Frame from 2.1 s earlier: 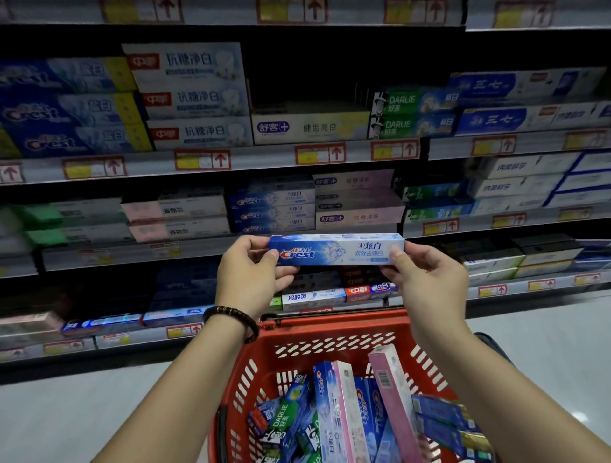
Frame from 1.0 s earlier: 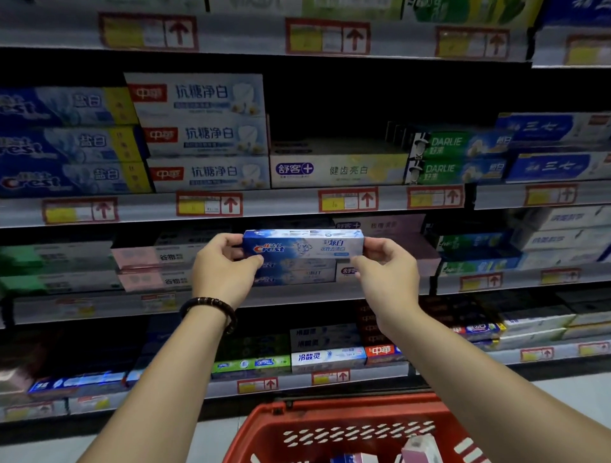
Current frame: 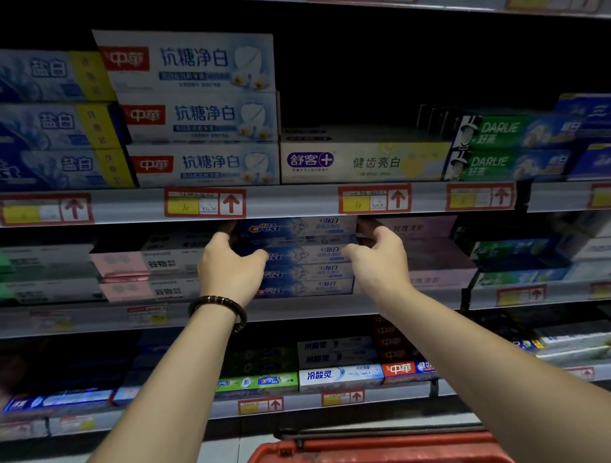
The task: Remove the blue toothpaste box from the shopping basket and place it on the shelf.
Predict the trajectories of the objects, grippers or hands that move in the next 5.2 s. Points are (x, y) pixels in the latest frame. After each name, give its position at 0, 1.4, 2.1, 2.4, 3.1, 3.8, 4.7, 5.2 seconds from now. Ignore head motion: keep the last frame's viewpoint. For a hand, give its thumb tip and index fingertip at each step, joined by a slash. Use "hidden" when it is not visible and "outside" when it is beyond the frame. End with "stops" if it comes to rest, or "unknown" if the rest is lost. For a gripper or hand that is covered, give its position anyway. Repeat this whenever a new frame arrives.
left hand: (263, 246)/(243, 239) (260, 253)/(243, 242) (268, 249)/(250, 243) (264, 248)/(246, 243) (264, 262)/(228, 237) (279, 310)/(254, 275) outside outside
right hand: (352, 245)/(359, 239) (346, 242)/(357, 235) (348, 246)/(356, 243) (347, 248)/(356, 244) (352, 256)/(377, 227) (378, 306)/(399, 269) outside outside

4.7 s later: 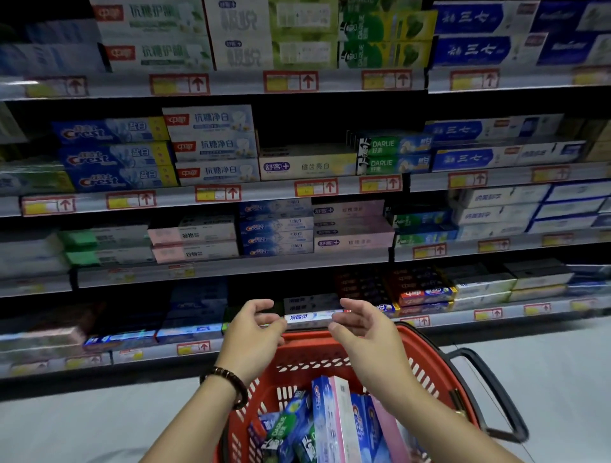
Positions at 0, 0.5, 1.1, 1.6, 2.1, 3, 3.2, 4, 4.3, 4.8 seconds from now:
blue Crest toothpaste box: (326, 418) (326, 418) (326, 418) (330, 428) (326, 431) (326, 420) (322, 411) (330, 388) (332, 379) (341, 362)
left hand: (281, 317)/(274, 302) (305, 366)/(299, 352) (327, 396)/(317, 385) (324, 407)/(322, 409) (330, 412)/(321, 408) (325, 401)/(309, 390) (318, 392)/(290, 360) (319, 374)/(300, 359) (311, 354)/(292, 349) (301, 348)/(288, 341)
right hand: (332, 324)/(342, 300) (352, 366)/(357, 346) (367, 385)/(367, 373) (369, 401)/(371, 395) (364, 398)/(365, 395) (364, 404)/(366, 402) (362, 408)/(366, 405) (358, 423)/(369, 407) (368, 407)/(374, 397) (386, 377)/(394, 365)

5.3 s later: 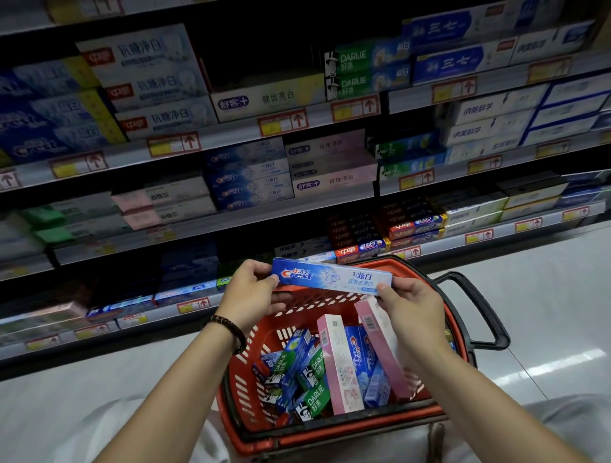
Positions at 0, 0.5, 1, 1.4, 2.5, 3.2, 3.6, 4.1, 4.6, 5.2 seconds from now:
blue Crest toothpaste box: (332, 278) (338, 251) (324, 241) (309, 226) (267, 170) (247, 163) (245, 157) stops
left hand: (273, 275)/(274, 270) (280, 253)/(283, 251) (268, 243)/(271, 243) (251, 223)/(257, 225) (220, 181)/(219, 173) (220, 187)/(200, 166) (226, 184)/(199, 166) (229, 184)/(202, 170) (229, 182)/(200, 168) (234, 178)/(205, 168)
right hand: (384, 284)/(384, 282) (393, 248)/(393, 250) (377, 238)/(378, 244) (363, 228)/(363, 230) (312, 176)/(314, 163) (282, 169)/(291, 148) (277, 166)/(293, 142) (275, 167)/(274, 151) (276, 167)/(279, 148) (282, 171)/(274, 152)

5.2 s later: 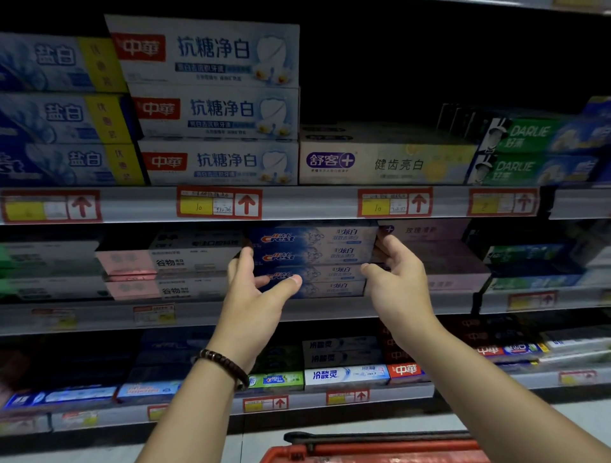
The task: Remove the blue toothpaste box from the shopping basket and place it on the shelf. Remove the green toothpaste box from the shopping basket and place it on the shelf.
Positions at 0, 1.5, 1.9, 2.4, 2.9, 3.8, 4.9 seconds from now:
left hand: (302, 272)/(252, 238) (303, 312)/(264, 271) (350, 338)/(310, 293) (413, 459)/(374, 388) outside/(412, 446) outside outside
right hand: (372, 268)/(367, 239) (388, 308)/(395, 272) (420, 345)/(420, 299) (495, 445)/(487, 393) outside outside outside

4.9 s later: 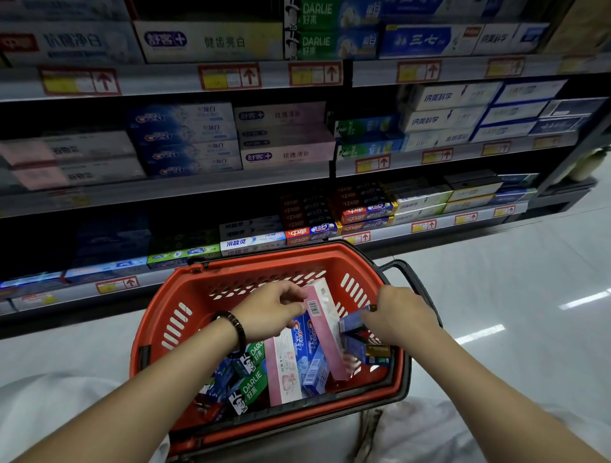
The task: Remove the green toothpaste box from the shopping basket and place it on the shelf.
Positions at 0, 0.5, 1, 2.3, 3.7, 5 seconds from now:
green Darlie toothpaste box: (357, 320) (341, 294) (323, 278) (326, 255) (289, 263) (284, 241)
left hand: (304, 302)/(308, 295) (297, 294)/(294, 283) (281, 294)/(270, 266) (292, 290)/(288, 289) (263, 246)/(263, 246) (235, 242)/(234, 238)
right hand: (354, 310)/(378, 293) (359, 270)/(369, 277) (363, 254)/(356, 270) (307, 272)/(312, 263) (304, 269)/(305, 275) (333, 241)/(343, 243)

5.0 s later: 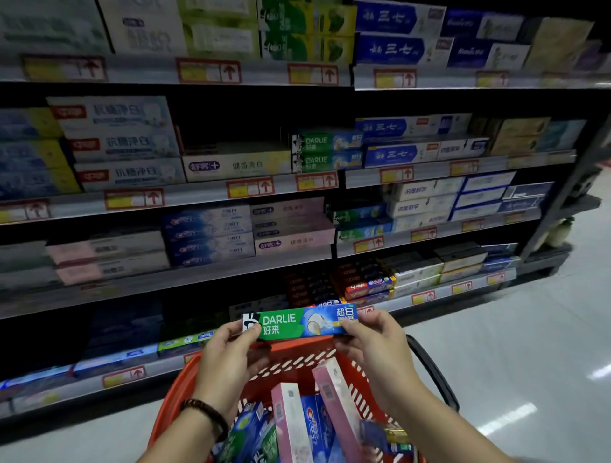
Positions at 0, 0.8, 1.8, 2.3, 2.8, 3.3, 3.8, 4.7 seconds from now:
green Darlie toothpaste box: (301, 323) (320, 289) (339, 107) (325, 105) stops
left hand: (257, 326)/(255, 322) (278, 318)/(276, 304) (315, 135)/(290, 101) (306, 129)/(280, 116) (312, 135)/(292, 128) (308, 133)/(284, 123) (303, 129)/(280, 116) (307, 209)/(295, 198)
right hand: (345, 321)/(353, 322) (355, 298)/(361, 297) (370, 130)/(377, 111) (356, 122)/(370, 106) (346, 132)/(354, 127) (348, 134)/(357, 132) (355, 136)/(366, 122) (359, 210)/(361, 202)

